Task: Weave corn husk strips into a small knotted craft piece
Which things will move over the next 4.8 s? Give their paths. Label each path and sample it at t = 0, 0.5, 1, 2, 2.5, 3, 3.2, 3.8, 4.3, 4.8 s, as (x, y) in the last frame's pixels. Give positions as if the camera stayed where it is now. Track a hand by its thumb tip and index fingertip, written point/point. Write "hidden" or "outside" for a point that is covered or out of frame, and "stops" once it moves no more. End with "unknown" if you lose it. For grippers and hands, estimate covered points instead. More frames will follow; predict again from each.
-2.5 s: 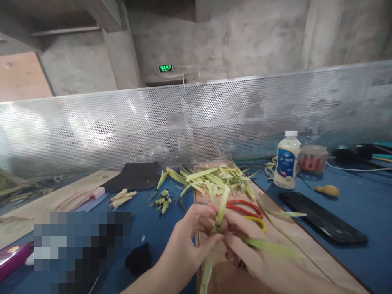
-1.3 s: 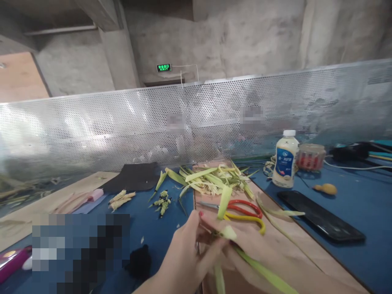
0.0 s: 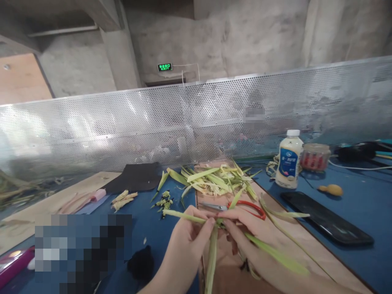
woven green corn husk strips: (219, 223) (222, 224) (225, 233) (230, 228) (236, 222) (235, 228) (232, 231) (228, 234) (224, 220) (236, 247)
left hand: (214, 218)/(210, 225) (217, 220)/(212, 227) (223, 228)/(219, 224) (210, 229)/(226, 242) (218, 244)/(233, 233) (229, 240)/(224, 216) (222, 232)/(221, 228) (223, 245)/(222, 248) (216, 228)/(217, 230) (218, 258)/(232, 252)
right hand: (230, 219)/(220, 220) (234, 218)/(224, 219) (222, 245)/(216, 225) (228, 236)/(219, 221) (237, 225)/(225, 209) (232, 227)/(220, 225) (233, 223)/(212, 217) (231, 228)/(212, 215) (231, 208)/(220, 201) (254, 251)/(235, 241)

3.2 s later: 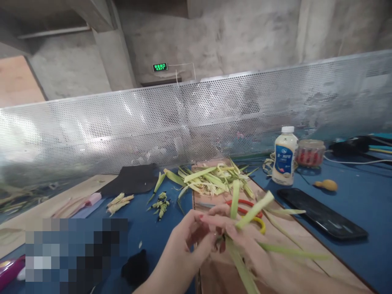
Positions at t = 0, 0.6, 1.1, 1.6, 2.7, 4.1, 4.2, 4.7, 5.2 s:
woven green corn husk strips: (226, 232) (223, 235) (218, 221) (230, 249) outside outside outside (211, 290) outside
left hand: (216, 233)/(215, 229) (218, 247)/(217, 249) (210, 229)/(211, 231) (211, 261)/(226, 254) outside/(231, 291) outside/(214, 293) outside (207, 279)/(205, 267) (205, 285)/(209, 264)
right hand: (227, 224)/(206, 218) (225, 229)/(206, 216) (224, 208)/(215, 202) (248, 252)/(230, 242) outside outside/(206, 287) outside/(207, 284) outside/(213, 260) outside/(219, 256)

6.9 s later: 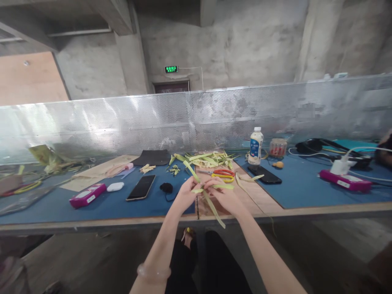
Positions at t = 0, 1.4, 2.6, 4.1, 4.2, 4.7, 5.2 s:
woven green corn husk strips: (202, 187) (178, 171) (200, 183) stops
left hand: (204, 184)/(202, 185) (179, 173)/(178, 170) (202, 183)/(204, 178) (203, 186)/(202, 175) stops
right hand: (210, 187)/(206, 190) (211, 182)/(209, 175) (205, 188)/(201, 186) (207, 185)/(204, 187) (207, 184)/(204, 187) (206, 188)/(200, 181) (206, 189)/(203, 177)

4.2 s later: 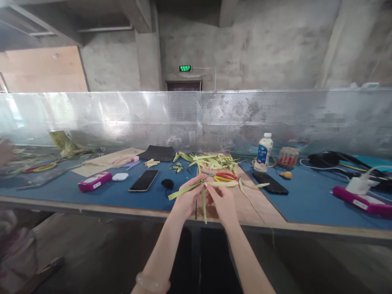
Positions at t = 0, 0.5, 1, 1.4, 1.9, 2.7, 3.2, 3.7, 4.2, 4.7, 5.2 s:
woven green corn husk strips: (203, 183) (202, 184) (204, 183) (204, 182) (204, 184) (207, 187) (209, 187) (209, 186) (208, 186) (209, 188) (210, 189)
left hand: (205, 186)/(204, 176) (204, 186)/(204, 176) (203, 184)/(204, 174) (203, 184)/(203, 175) (203, 184)/(204, 178) (206, 186)/(206, 187) (207, 186)/(205, 188) (207, 186)/(206, 187) (207, 186)/(208, 185) (209, 189)/(209, 189) (210, 190)/(210, 190)
right hand: (208, 185)/(205, 187) (206, 189)/(201, 181) (206, 189)/(205, 177) (204, 190)/(207, 174) (208, 189)/(205, 178) (213, 185)/(208, 182) (214, 185)/(216, 179) (212, 185)/(209, 184) (210, 184)/(206, 182) (211, 182)/(209, 184) (212, 183)/(209, 187)

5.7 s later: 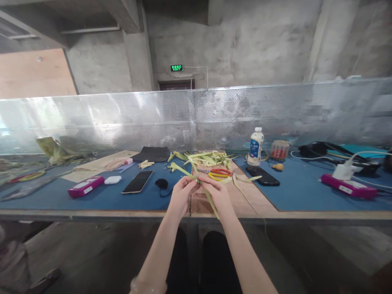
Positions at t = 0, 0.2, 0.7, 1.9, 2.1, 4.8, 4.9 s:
woven green corn husk strips: (198, 180) (198, 180) (202, 185) (201, 187) (202, 187) (204, 185) (205, 185)

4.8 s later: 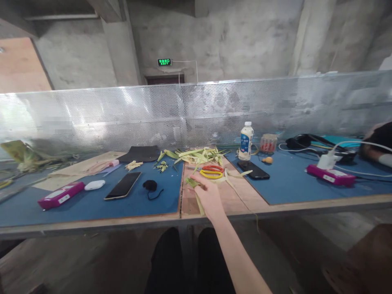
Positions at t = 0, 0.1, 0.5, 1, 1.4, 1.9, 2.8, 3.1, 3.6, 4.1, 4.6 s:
woven green corn husk strips: (195, 185) (195, 185) (195, 184) (194, 182) (191, 181) (188, 185) (185, 185) (183, 186) (182, 185) (182, 184) (185, 184)
right hand: (195, 187)/(189, 176) (195, 187)/(189, 176) (195, 188)/(189, 176) (195, 186)/(191, 174) (195, 188)/(191, 173) (191, 194)/(186, 173) (191, 192)/(184, 176) (185, 195)/(183, 176) (183, 196)/(182, 175) (184, 190)/(182, 175) (189, 185)/(183, 178)

